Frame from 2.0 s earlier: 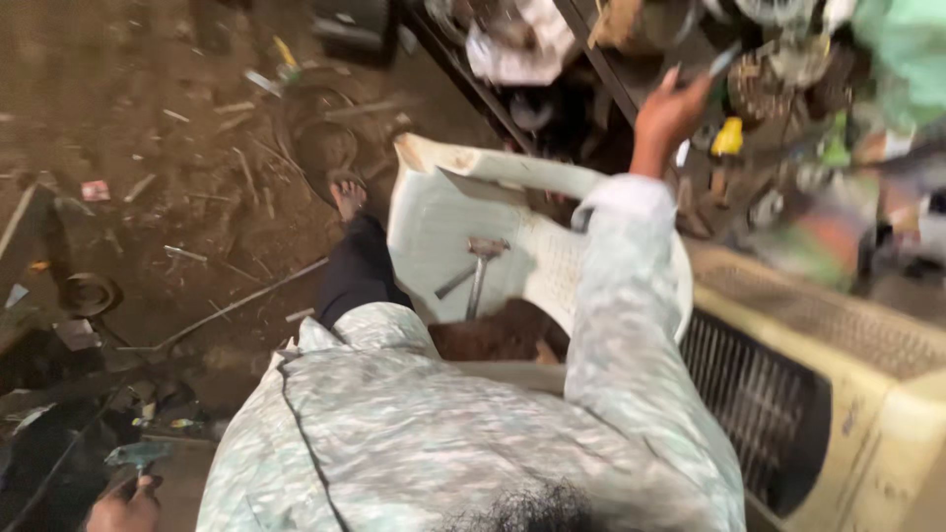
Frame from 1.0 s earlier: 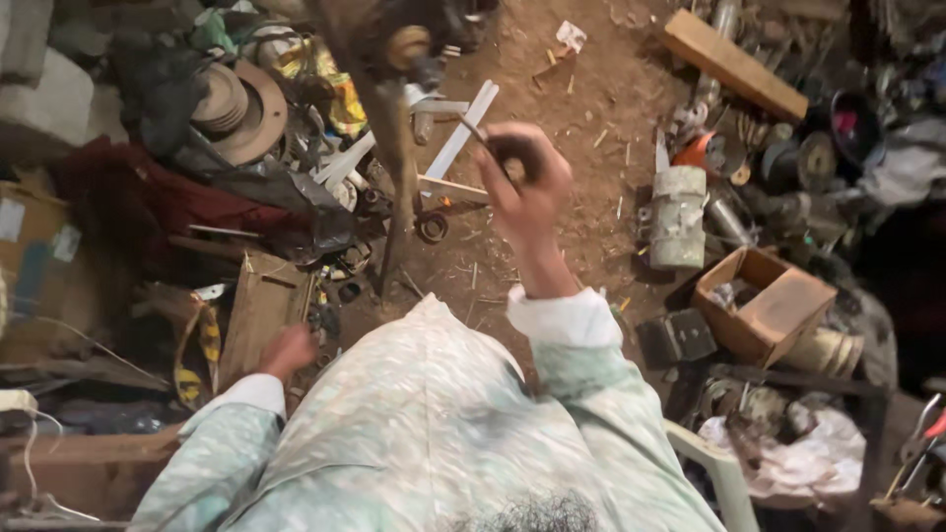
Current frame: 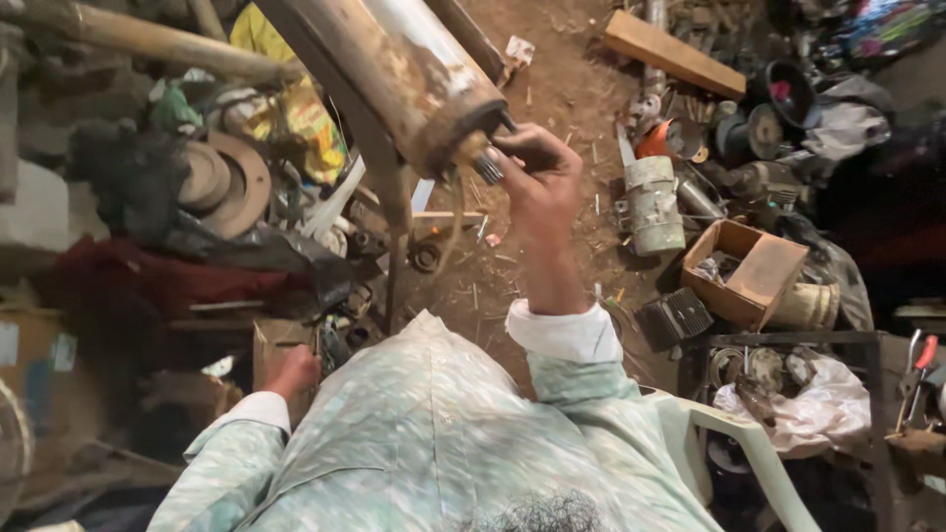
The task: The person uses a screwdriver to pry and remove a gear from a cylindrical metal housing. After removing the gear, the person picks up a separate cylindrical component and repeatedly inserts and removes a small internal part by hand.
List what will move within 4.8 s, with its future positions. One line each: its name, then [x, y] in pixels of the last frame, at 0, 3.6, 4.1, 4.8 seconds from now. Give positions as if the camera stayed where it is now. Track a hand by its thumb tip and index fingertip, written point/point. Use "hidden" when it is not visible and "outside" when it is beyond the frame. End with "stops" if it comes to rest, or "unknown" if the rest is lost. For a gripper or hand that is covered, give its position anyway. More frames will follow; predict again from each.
screwdriver with teal T-handle: [510, 133] [540, 319] [527, 298] [532, 323]
right hand: [489, 152]/[498, 145] [548, 360]/[560, 339] [536, 345]/[546, 326] [579, 351]/[561, 319]

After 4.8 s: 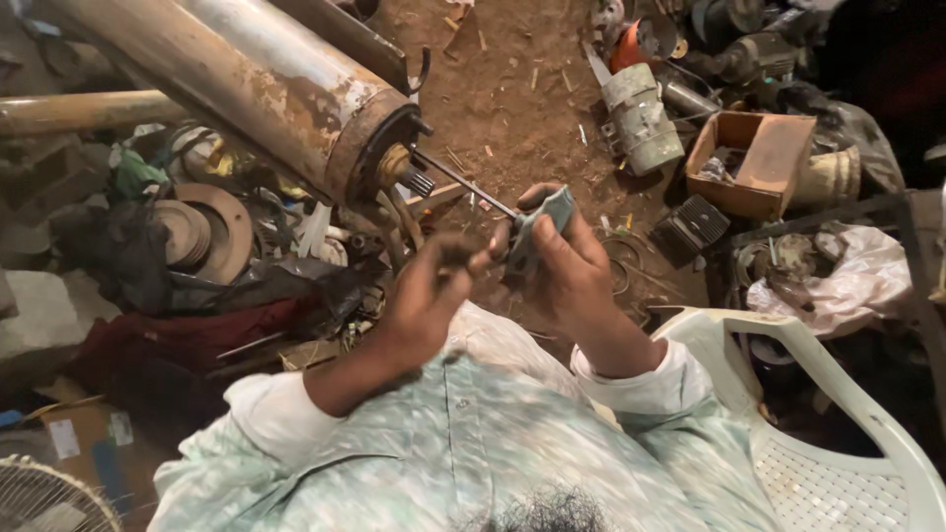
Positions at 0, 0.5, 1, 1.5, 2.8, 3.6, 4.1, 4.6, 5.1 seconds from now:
screwdriver with teal T-handle: [506, 211] [518, 214] [512, 217] [524, 219] [532, 221] [543, 231] [542, 235] [540, 243] [530, 256]
left hand: [466, 269]/[470, 242] [485, 193]/[510, 189] [498, 193]/[506, 201] [508, 200]/[524, 204] [509, 206]/[527, 208] [514, 214]/[531, 214] [519, 210]/[516, 222] [526, 219]/[532, 228] [522, 217]/[511, 245]
right hand: [550, 222]/[530, 201] [582, 242]/[564, 212] [532, 258]/[552, 219] [575, 291]/[583, 285] [561, 232]/[564, 237] [581, 258]/[580, 258] [580, 284]/[610, 257] [637, 304]/[623, 305] [524, 321]/[578, 270]

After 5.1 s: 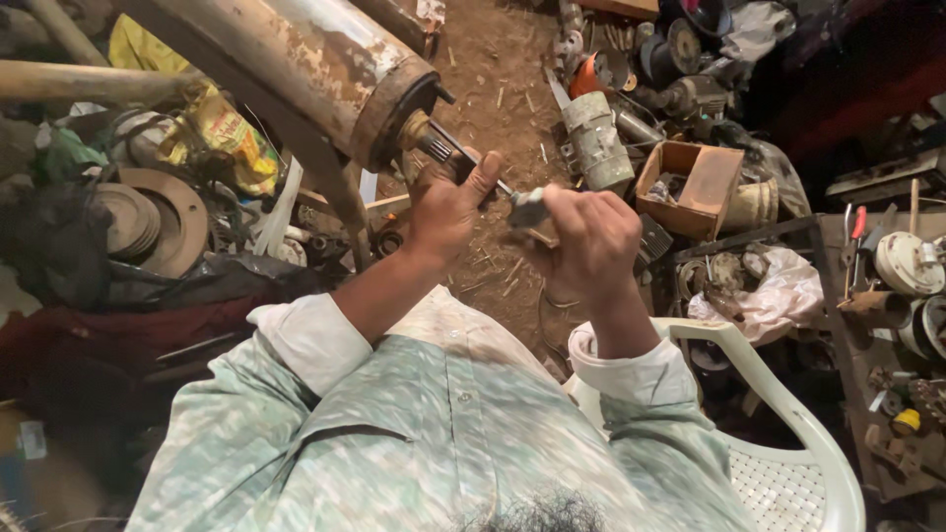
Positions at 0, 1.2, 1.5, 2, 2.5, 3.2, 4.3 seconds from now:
screwdriver with teal T-handle: [503, 188] [528, 191] [535, 175] [537, 168] [547, 167] [562, 164] [520, 165]
rusty cylindrical metal housing: [303, 62] [333, 78] [339, 81] [296, 54] outside [379, 17] [350, 85]
right hand: [497, 243]/[548, 188] [569, 193]/[558, 183] [561, 179]/[563, 161] [539, 185]/[554, 187] unknown

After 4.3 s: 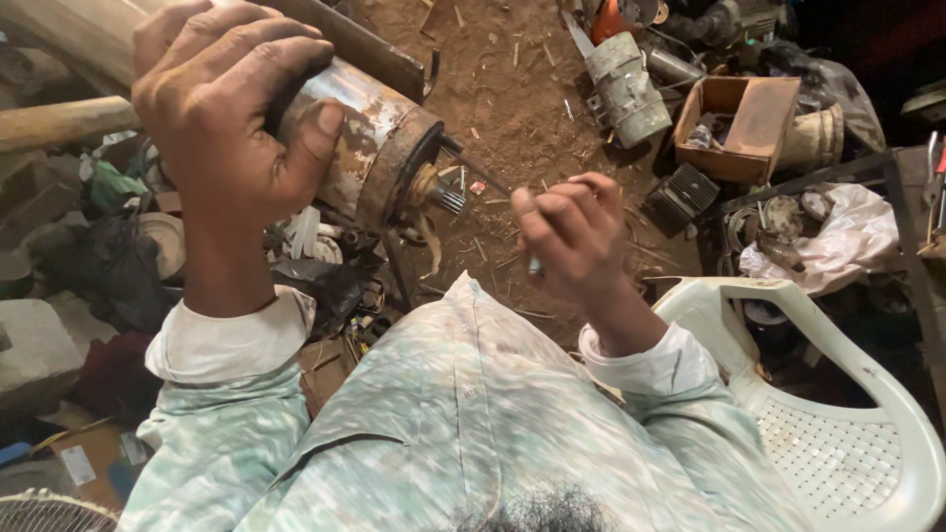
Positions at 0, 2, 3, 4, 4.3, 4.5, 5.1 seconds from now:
screwdriver with teal T-handle: [511, 198] [491, 246] [481, 238] [485, 238] [505, 278] [501, 223] [462, 226]
rusty cylindrical metal housing: [296, 111] hidden [274, 98] [163, 48] [260, 97] [266, 89] [277, 100]
right hand: [525, 217]/[515, 194] [509, 263]/[505, 244] [498, 258]/[487, 255] [468, 294]/[490, 249] [508, 285]/[511, 267] [510, 238]/[507, 219] [467, 235]/[462, 224]

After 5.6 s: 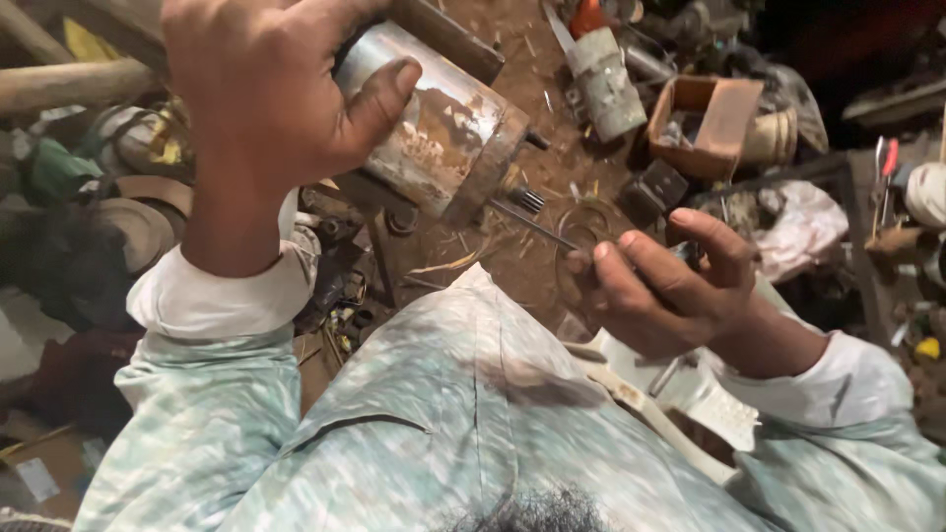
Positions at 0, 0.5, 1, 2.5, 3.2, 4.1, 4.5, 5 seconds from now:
screwdriver with teal T-handle: [571, 248] [594, 276] hidden [567, 178] [561, 183] [563, 188] [551, 190] [512, 191]
rusty cylindrical metal housing: [377, 96] [326, 58] [288, 13] [385, 97] [332, 74] [349, 90] [357, 96] [336, 112]
left hand: [400, 77]/[375, 19] [417, 69]/[387, 5] [382, 60]/outside [427, 86]/[393, 32] [430, 94]/[377, 32] unknown
right hand: [583, 265]/[593, 267] [595, 301]/[612, 271] [696, 296]/[712, 295] [576, 198]/[583, 177] [567, 218]/[570, 189] [578, 207]/[576, 187] [559, 209]/[558, 186] [524, 203]/[521, 185]

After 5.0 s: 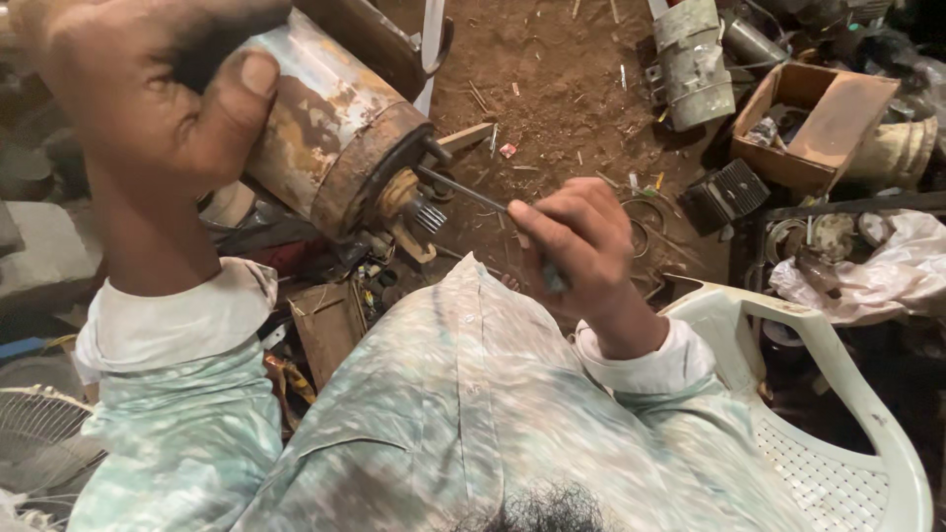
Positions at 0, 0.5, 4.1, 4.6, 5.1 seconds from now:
screwdriver with teal T-handle: [506, 211] [528, 274] [481, 227] [461, 241] [447, 255]
rusty cylindrical metal housing: [288, 103] [264, 35] [381, 69] stops
left hand: [269, 115]/[249, 66] [289, 93]/[258, 16] unknown
right hand: [520, 226]/[514, 208] [525, 285]/[527, 249] [448, 222]/[473, 193] [360, 233]/[419, 197] [342, 242]/[403, 203]

